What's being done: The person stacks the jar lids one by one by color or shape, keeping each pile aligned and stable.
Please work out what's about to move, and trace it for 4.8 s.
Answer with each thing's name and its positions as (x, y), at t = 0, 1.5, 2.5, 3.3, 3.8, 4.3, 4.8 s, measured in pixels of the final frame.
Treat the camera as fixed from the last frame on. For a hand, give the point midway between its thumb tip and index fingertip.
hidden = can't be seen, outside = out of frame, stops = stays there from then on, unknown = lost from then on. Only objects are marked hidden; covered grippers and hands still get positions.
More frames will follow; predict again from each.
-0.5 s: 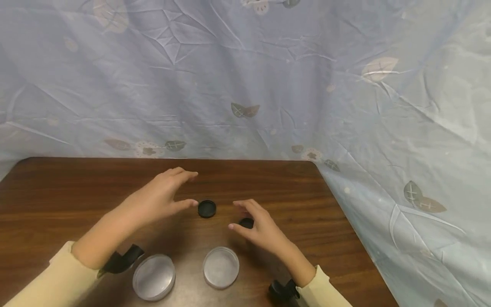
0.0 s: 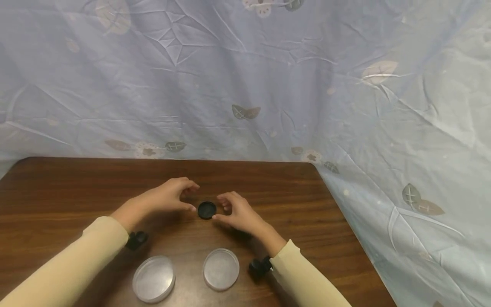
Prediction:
small black jar lid: (207, 210) (205, 209) (225, 203) (256, 233) (266, 248) (271, 256) (271, 260)
left hand: (198, 199) (204, 210) (223, 206) (253, 235) (262, 248) (267, 255) (267, 261)
right hand: (215, 207) (208, 210) (227, 205) (258, 235) (267, 249) (271, 256) (271, 261)

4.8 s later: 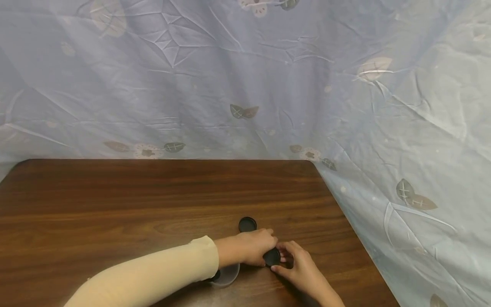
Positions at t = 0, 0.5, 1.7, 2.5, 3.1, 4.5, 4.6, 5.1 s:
small black jar lid: (248, 225) (248, 225) (248, 225) (246, 226) (245, 225) (267, 247) (268, 249) (271, 255)
left hand: (268, 257) (267, 259) (245, 219) (242, 227) (244, 226) (264, 248) (266, 250) (268, 254)
right hand: (272, 257) (272, 258) (254, 223) (248, 227) (249, 227) (269, 248) (270, 250) (273, 255)

